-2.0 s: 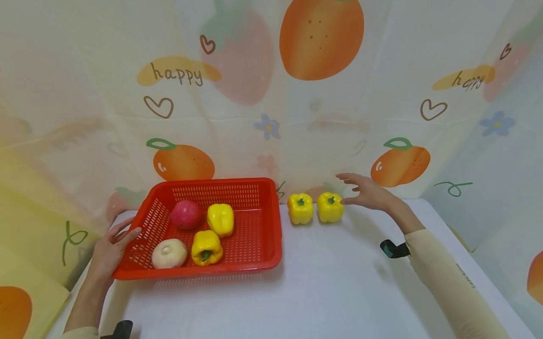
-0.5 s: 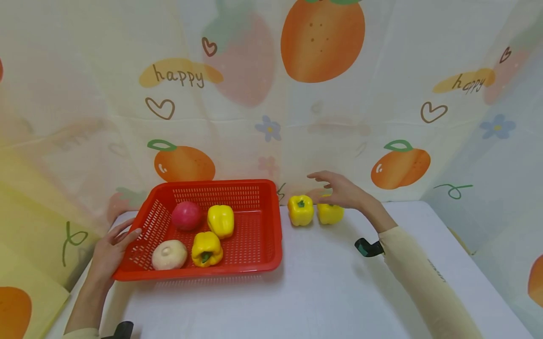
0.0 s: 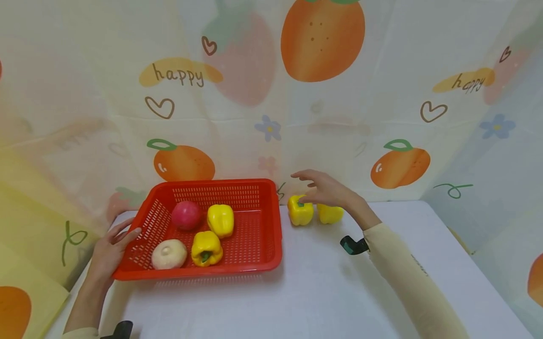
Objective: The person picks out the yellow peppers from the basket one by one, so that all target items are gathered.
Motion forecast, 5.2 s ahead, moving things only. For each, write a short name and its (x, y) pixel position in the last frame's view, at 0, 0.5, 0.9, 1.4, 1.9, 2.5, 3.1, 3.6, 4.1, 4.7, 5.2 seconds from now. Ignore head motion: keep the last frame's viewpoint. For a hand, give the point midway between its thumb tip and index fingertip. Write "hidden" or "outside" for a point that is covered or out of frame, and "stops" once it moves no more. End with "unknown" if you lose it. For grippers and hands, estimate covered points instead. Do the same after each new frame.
right hand: (290, 189) (273, 191) (262, 194) (245, 201) (231, 207) (217, 213) (208, 230) (200, 244) (202, 250) (198, 253) (197, 257)

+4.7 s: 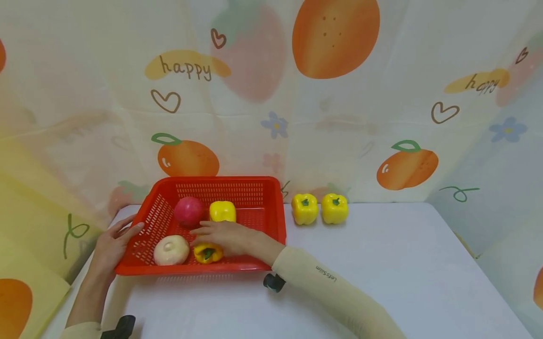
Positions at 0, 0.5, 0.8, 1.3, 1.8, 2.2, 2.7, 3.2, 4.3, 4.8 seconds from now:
yellow bell pepper: (208, 250) (208, 253) (209, 253) (214, 248) (220, 237) (224, 230) (233, 222) (239, 219) (253, 204) (268, 198)
right hand: (201, 250) (200, 254) (201, 253) (209, 245) (216, 235) (222, 228) (230, 221) (235, 216) (248, 202) (263, 195)

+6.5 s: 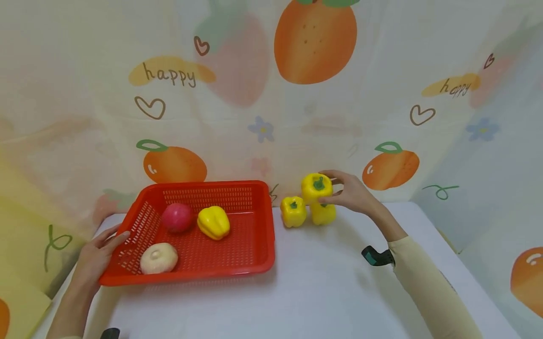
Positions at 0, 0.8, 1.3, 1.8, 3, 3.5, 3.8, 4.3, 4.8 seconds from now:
yellow bell pepper: (316, 187) (350, 188) (356, 190) (353, 200) (351, 208) stops
right hand: (313, 186) (346, 187) (353, 190) (349, 200) (348, 207) (348, 208) (348, 206) (351, 201) (351, 192)

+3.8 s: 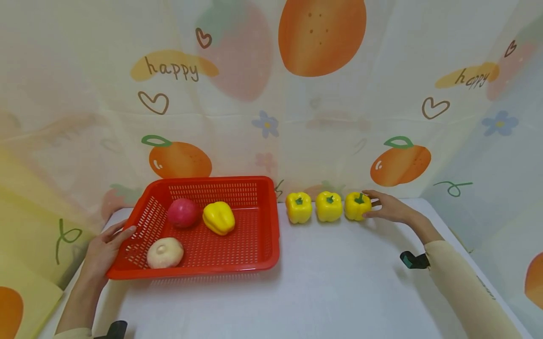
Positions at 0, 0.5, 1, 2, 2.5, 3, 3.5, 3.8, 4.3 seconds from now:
right hand: (355, 203) (358, 198) (358, 189) (338, 179) (329, 178) (315, 179) (292, 181) (282, 182) (261, 184)

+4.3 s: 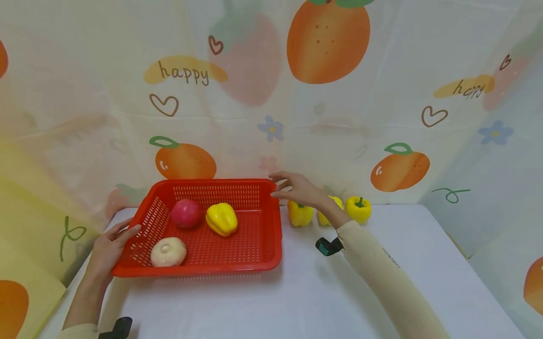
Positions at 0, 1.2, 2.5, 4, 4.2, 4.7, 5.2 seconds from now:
yellow bell pepper: (221, 218) (221, 218) (219, 222) (209, 206) (208, 204) (209, 203) (215, 201)
right hand: (265, 186) (228, 191) (206, 215) (199, 202) (199, 201) (201, 199) (208, 198)

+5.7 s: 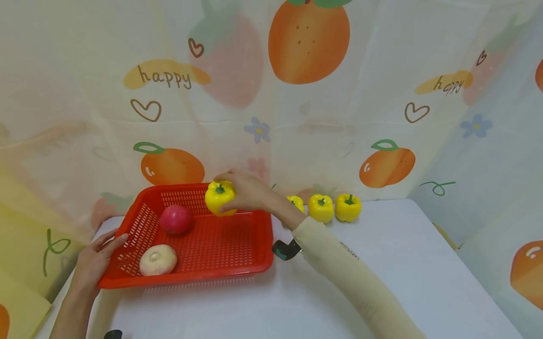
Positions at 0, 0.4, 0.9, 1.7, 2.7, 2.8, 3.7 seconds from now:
yellow bell pepper: (221, 198) (241, 191) (249, 189) (287, 184) (331, 182) (336, 183) (367, 188)
right hand: (213, 196) (232, 189) (241, 187) (278, 182) (323, 181) (328, 181) (360, 185)

